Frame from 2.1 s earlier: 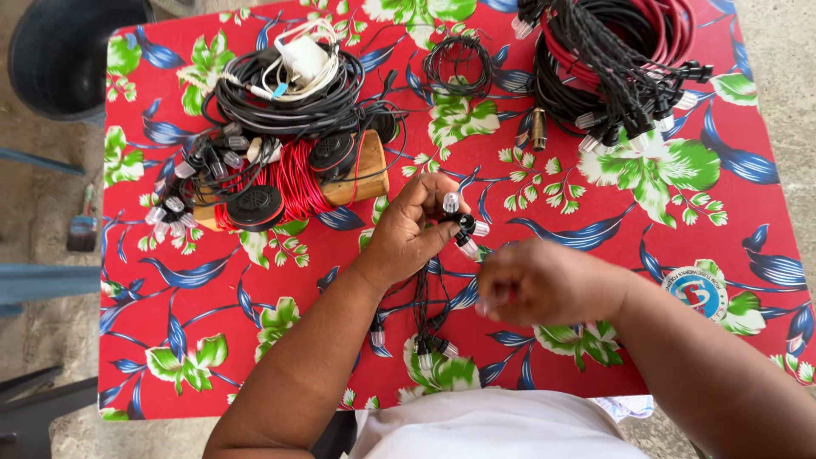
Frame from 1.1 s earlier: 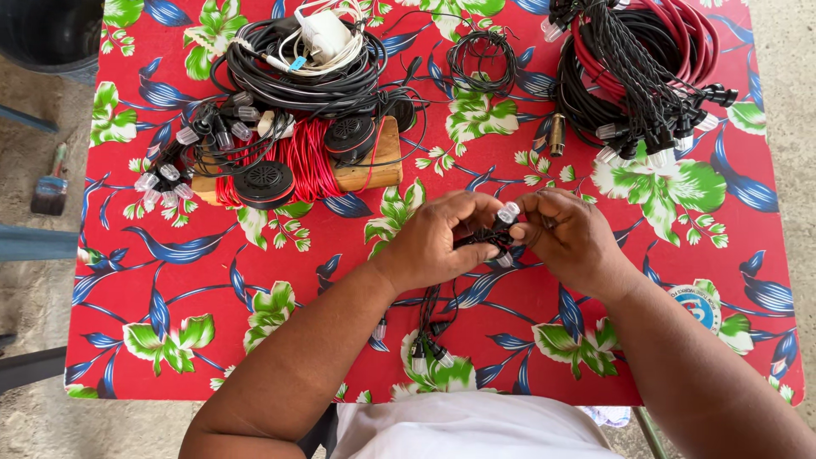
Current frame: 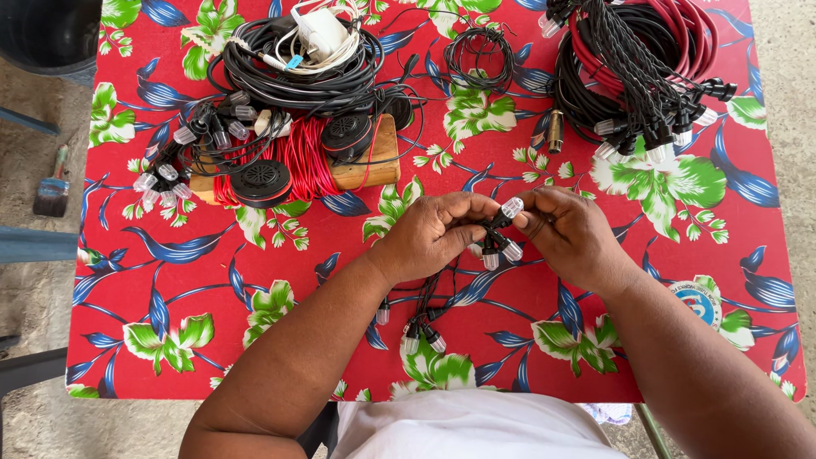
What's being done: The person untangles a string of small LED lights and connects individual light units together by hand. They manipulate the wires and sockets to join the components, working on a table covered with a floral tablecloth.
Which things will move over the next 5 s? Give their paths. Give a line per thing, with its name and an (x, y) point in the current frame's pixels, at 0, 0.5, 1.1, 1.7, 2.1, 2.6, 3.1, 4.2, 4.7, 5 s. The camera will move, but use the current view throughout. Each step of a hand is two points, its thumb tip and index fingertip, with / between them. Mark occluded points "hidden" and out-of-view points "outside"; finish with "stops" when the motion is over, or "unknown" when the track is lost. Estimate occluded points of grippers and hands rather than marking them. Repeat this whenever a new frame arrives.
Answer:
short black LED light string with clear bulbs: (464, 258) (445, 253) (446, 259) (447, 251) (451, 251) (451, 251) (450, 250) (454, 261) stops
small clear bulb cap: hidden hidden hidden (519, 241) (517, 242) (516, 242) (515, 243) (509, 231) stops
left hand: (480, 232)/(500, 215) (458, 215)/(488, 207) (476, 228)/(484, 220) (473, 223)/(479, 217) (473, 223)/(480, 218) (474, 222)/(481, 218) (473, 222)/(479, 216) (489, 238)/(490, 229) stops
right hand: (519, 218)/(518, 213) (519, 218)/(513, 216) (515, 220)/(500, 215) (511, 251)/(501, 217) (505, 254)/(493, 215) (506, 254)/(497, 222) (505, 250)/(510, 220) (506, 245)/(513, 229) (502, 249)/(513, 221) (506, 237)/(510, 219)

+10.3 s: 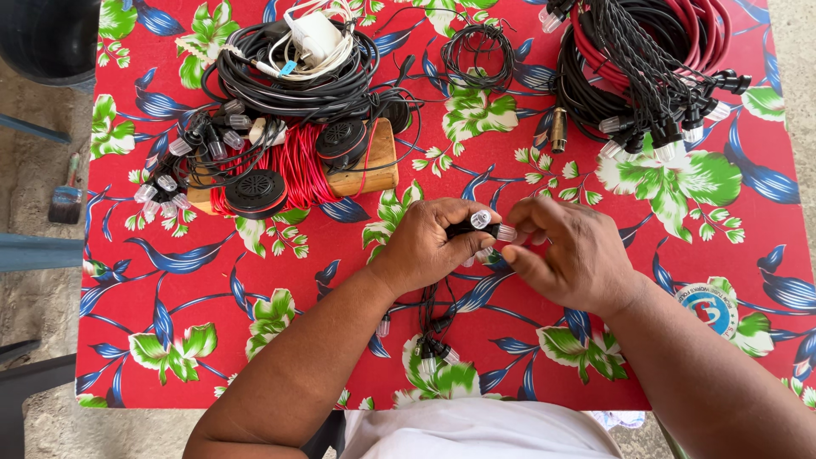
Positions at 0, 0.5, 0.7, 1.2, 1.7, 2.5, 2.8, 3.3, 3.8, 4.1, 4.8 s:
short black LED light string with clear bulbs: (451, 268) (452, 268) (452, 268) (453, 267) (470, 253) (466, 268) (467, 269) (465, 278) stops
left hand: (492, 239)/(496, 221) (491, 241)/(497, 222) (492, 242)/(497, 221) (490, 235)/(498, 219) (479, 224)/(487, 198) (491, 235)/(488, 228) (494, 237)/(491, 228) (491, 236)/(495, 226) (487, 244)/(487, 234) (491, 243)/(487, 242) (491, 251)/(483, 248)
right hand: (507, 246)/(520, 229) (502, 247)/(518, 227) (502, 251)/(517, 227) (506, 236)/(519, 231) (529, 207)/(547, 171) (516, 237)/(514, 229) (516, 236)/(515, 230) (511, 239)/(510, 233) (505, 254)/(504, 231) (509, 258)/(507, 229) (507, 254)/(508, 246)

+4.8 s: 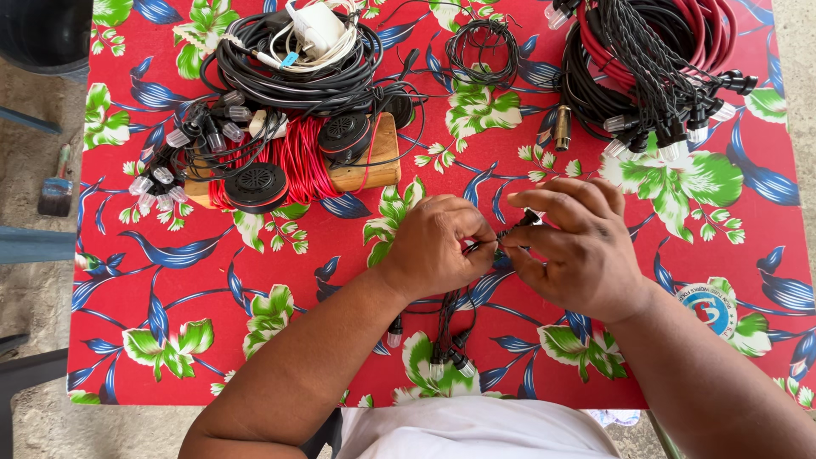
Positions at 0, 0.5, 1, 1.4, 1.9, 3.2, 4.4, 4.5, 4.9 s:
short black LED light string with clear bulbs: (467, 275) (466, 285) (467, 278) (466, 278) (469, 279) (470, 267) (493, 277) (493, 278) (497, 286)
left hand: (492, 247)/(484, 244) (489, 255)/(487, 249) (485, 247)/(482, 240) (490, 242)/(496, 227) (497, 240)/(491, 234) (492, 230)/(483, 228) (492, 231)/(493, 225) (493, 239)/(494, 227) (496, 241)/(494, 232)
right hand: (509, 250)/(510, 241) (507, 246)/(507, 242) (502, 246)/(506, 229) (504, 248)/(511, 234) (509, 243)/(517, 235) (516, 240)/(523, 227) (506, 241)/(511, 228) (506, 237)/(512, 226) (513, 232)/(510, 225)

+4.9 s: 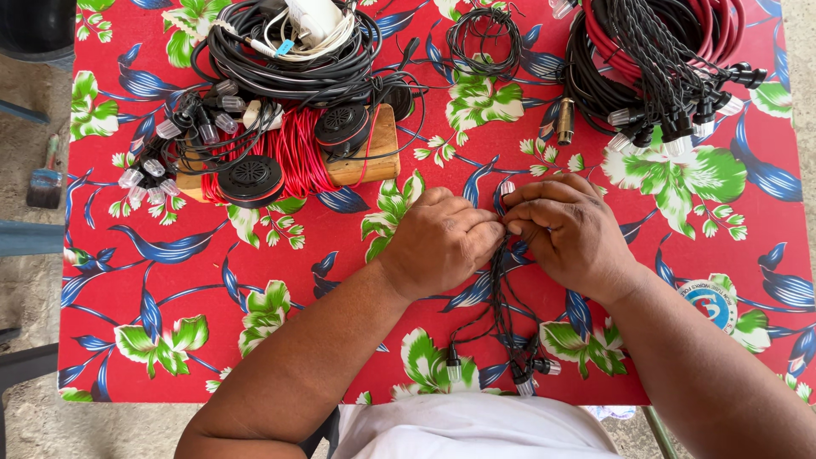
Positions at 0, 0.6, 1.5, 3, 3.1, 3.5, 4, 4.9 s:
short black LED light string with clear bulbs: (498, 283) (488, 281) (467, 285) (465, 276) (468, 273) (491, 267) (478, 250) (470, 264)
left hand: (498, 238)/(496, 228) (489, 234)/(488, 228) (480, 253)/(485, 241) (493, 237)/(498, 218) (490, 238)/(495, 222) (481, 226)/(491, 219) (467, 212)/(475, 210) (480, 234)/(478, 234)
right hand: (516, 228)/(513, 221) (515, 245)/(508, 217) (511, 262)/(505, 237) (506, 243)/(514, 226) (510, 238)/(516, 223) (534, 232)/(536, 223) (548, 234)/(543, 232) (510, 254)/(511, 222)

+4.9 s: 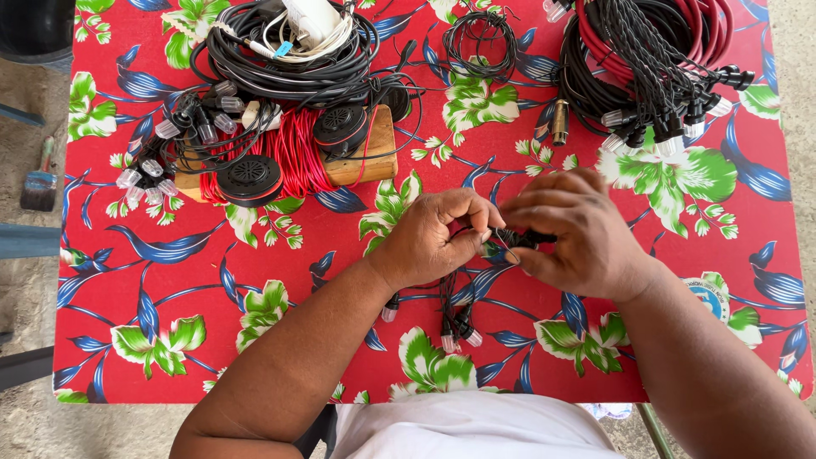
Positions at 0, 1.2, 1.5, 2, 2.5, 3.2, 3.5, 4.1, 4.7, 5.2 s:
short black LED light string with clear bulbs: (469, 264) (482, 271) (491, 276) (495, 280) (465, 232) (441, 222) (447, 240) (453, 252) (470, 258) (464, 249)
left hand: (479, 235)/(477, 234) (494, 254)/(503, 253) (501, 269)/(506, 266) (501, 271)/(509, 268) (475, 192)/(464, 196) (441, 179)/(441, 179) (470, 202)/(462, 206) (480, 221)/(474, 224) (493, 244)/(487, 245) (490, 225)/(483, 224)
right hand: (509, 254)/(509, 222) (509, 287)/(502, 241) (526, 255)/(505, 236) (519, 260)/(519, 253) (514, 256)/(523, 253) (545, 246)/(536, 247) (652, 177)/(652, 191) (647, 172)/(638, 172) (547, 213)/(539, 199) (559, 223)/(556, 223)

